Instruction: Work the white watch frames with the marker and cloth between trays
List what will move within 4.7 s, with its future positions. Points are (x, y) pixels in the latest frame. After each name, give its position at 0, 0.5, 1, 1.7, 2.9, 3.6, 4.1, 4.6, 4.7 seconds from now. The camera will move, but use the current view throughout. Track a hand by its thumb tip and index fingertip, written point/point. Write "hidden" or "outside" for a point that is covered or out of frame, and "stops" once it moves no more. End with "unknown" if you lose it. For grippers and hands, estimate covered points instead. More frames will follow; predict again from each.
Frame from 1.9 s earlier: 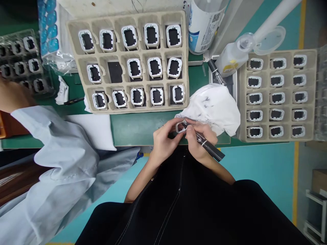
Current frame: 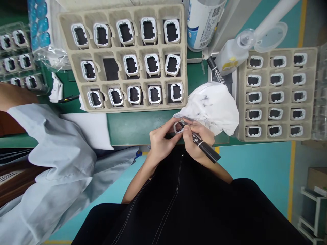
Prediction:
black marker pen: (201, 144) (201, 143) (200, 143) (200, 143) (205, 150) (202, 146) (202, 145) (213, 144) (216, 144)
white watch frame: (179, 127) (178, 127) (178, 127) (178, 127) (179, 126) (178, 127) (178, 126) (177, 129) (167, 129)
left hand: (183, 130)/(180, 120) (185, 132)/(180, 120) (185, 131)/(180, 119) (183, 130)/(180, 119) (185, 135)/(183, 117) (183, 132)/(179, 115) (184, 132)/(180, 116) (185, 137)/(180, 120) (176, 135)/(172, 118)
right hand: (184, 126)/(182, 131) (183, 126)/(182, 131) (183, 126)/(182, 132) (184, 126)/(182, 132) (188, 135)/(188, 139) (183, 129)/(185, 134) (183, 128)/(185, 133) unknown

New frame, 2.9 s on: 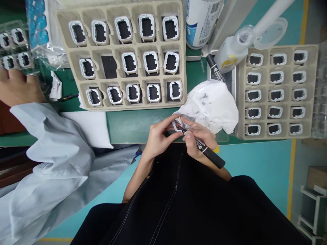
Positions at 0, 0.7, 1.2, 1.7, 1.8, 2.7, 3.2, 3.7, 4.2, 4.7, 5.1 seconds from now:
black marker pen: (204, 148) (201, 144) (201, 143) (212, 143) (215, 142) (210, 137) (212, 139) (202, 141) (199, 140) stops
white watch frame: (178, 125) (177, 125) (177, 124) (176, 127) (166, 127) (128, 91) (102, 66) stops
white watch frame: (129, 63) (129, 63) (129, 63) (129, 63) (129, 63) (134, 64) (136, 100) (173, 119) (175, 122) stops
left hand: (184, 134)/(182, 115) (182, 130)/(179, 113) (183, 130)/(179, 114) (184, 135)/(180, 118) (175, 134)/(171, 116) (141, 75)/(133, 56) (148, 115)/(139, 86) (182, 125)/(175, 112) (180, 125)/(178, 116) stops
right hand: (187, 133)/(187, 137) (182, 127)/(184, 132) (182, 126)/(184, 131) unknown

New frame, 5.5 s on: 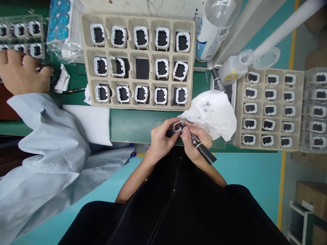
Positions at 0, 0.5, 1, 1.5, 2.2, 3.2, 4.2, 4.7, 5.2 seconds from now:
left hand: (180, 129)/(181, 121) (181, 129)/(180, 121) (182, 129)/(179, 121) (181, 129)/(180, 122) (181, 129)/(180, 121) (182, 129)/(181, 121) (182, 130)/(181, 121) (182, 130)/(180, 121) (186, 133)/(180, 119)
right hand: (183, 128)/(182, 130) (182, 128)/(182, 131) (182, 128)/(181, 132) (183, 127)/(182, 131) (182, 128)/(182, 132) (185, 126)/(184, 131) (185, 127)/(184, 132) (185, 128)/(184, 131) (188, 133)/(189, 136)

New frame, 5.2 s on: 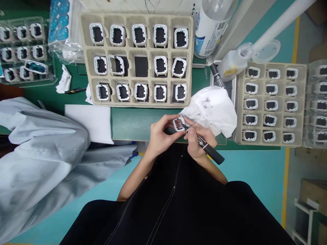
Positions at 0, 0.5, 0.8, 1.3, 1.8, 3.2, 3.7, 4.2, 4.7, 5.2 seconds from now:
black marker pen: (204, 145) (204, 146) (204, 144) (203, 144) (203, 147) hidden (212, 144) (210, 144) (209, 142) (209, 141)
white watch frame: (179, 124) (179, 123) (178, 122) (178, 123) (179, 123) (177, 123) (140, 62) (140, 64) (140, 66) (140, 67)
white watch frame: (160, 65) (160, 65) (160, 65) (160, 65) (160, 65) (160, 65) (160, 65) (160, 65) (162, 65) (171, 123)
left hand: (187, 130)/(180, 117) (185, 129)/(180, 116) (185, 129)/(180, 114) (185, 129)/(180, 114) (183, 130)/(182, 113) (182, 129)/(179, 111) (147, 76)/(142, 45) (164, 73)/(166, 61) (162, 74)/(163, 61) (181, 132)/(173, 115)

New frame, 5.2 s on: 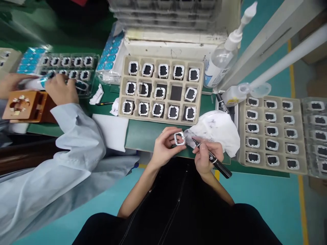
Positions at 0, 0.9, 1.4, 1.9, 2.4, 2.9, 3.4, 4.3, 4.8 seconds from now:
black marker pen: (213, 159) (201, 159) (202, 159) (196, 162) (198, 160) (199, 159) stops
left hand: (188, 148)/(182, 132) (185, 145)/(185, 136) stops
right hand: (201, 145)/(202, 147) (188, 144)/(187, 146) (187, 143)/(187, 145) (185, 144)/(182, 147) (186, 143)/(184, 146) (186, 144)/(184, 145) (186, 143)/(185, 145) (188, 143)/(187, 147) (189, 142)/(188, 147)

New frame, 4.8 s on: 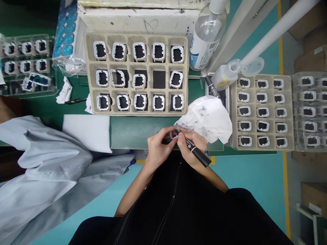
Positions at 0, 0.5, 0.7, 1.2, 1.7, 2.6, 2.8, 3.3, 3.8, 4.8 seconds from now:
black marker pen: (194, 149) (196, 151) (195, 151) (198, 152) (197, 153) (211, 151) (213, 146) (211, 145) (210, 145) (201, 147)
white watch frame: (174, 133) (174, 133) (174, 133) (174, 133) (174, 133) (172, 133) (164, 125) (161, 80) stops
white watch frame: (176, 79) (176, 79) (176, 79) (176, 79) (176, 79) (176, 79) (176, 79) (176, 79) (178, 80) (172, 130)
left hand: (178, 136)/(177, 128) (181, 139)/(175, 127) (181, 139)/(176, 127) (182, 140)/(176, 126) (180, 139)/(176, 127) (179, 137)/(173, 127) (171, 128)/(164, 113) (169, 83)/(174, 65) (173, 84)/(182, 79) (181, 135)/(174, 123)
right hand: (180, 133)/(179, 138) (180, 135)/(180, 140) (180, 135)/(179, 139) (182, 138)/(183, 141) (181, 139)/(183, 143) (200, 136)/(200, 139) (203, 132)/(203, 138) (200, 131)/(200, 138) (199, 130)/(199, 137) (184, 134)/(189, 137)

